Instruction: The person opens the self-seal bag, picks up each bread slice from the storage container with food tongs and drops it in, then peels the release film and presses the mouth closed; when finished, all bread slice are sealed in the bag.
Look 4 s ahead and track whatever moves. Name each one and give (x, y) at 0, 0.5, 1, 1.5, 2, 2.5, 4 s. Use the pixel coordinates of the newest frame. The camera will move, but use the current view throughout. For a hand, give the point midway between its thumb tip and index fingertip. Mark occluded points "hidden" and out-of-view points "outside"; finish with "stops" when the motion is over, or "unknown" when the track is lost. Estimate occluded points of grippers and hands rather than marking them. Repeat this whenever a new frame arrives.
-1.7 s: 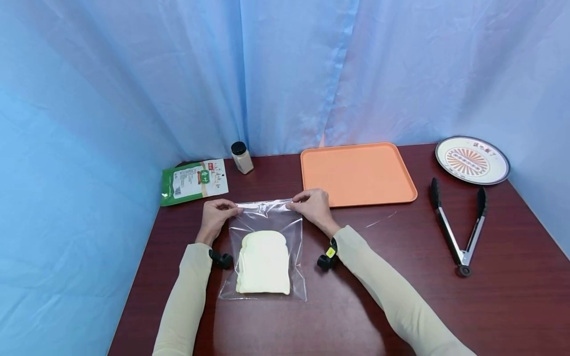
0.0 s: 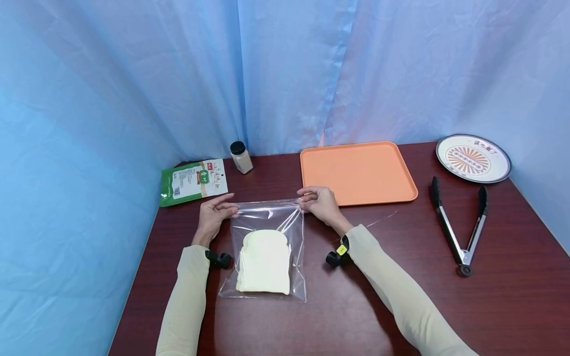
clear self-seal bag with bread slices: (265, 251) (265, 250) (265, 252) (265, 252) (264, 252) (265, 252) (262, 236)
right hand: (303, 199) (304, 189) (256, 199) (255, 201) (268, 201) (278, 198) (296, 178)

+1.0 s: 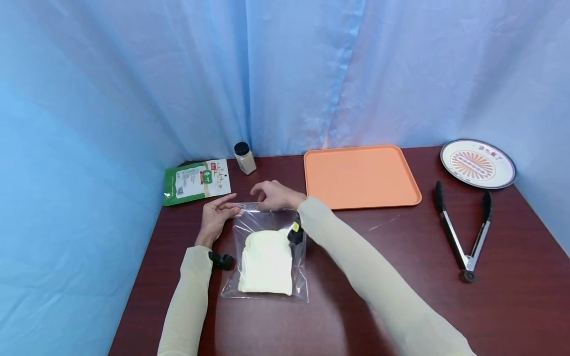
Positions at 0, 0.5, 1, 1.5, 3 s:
clear self-seal bag with bread slices: (267, 253) (267, 253) (266, 253) (267, 253) (264, 237)
right hand: (260, 200) (258, 202) (271, 202) (281, 199) (299, 180)

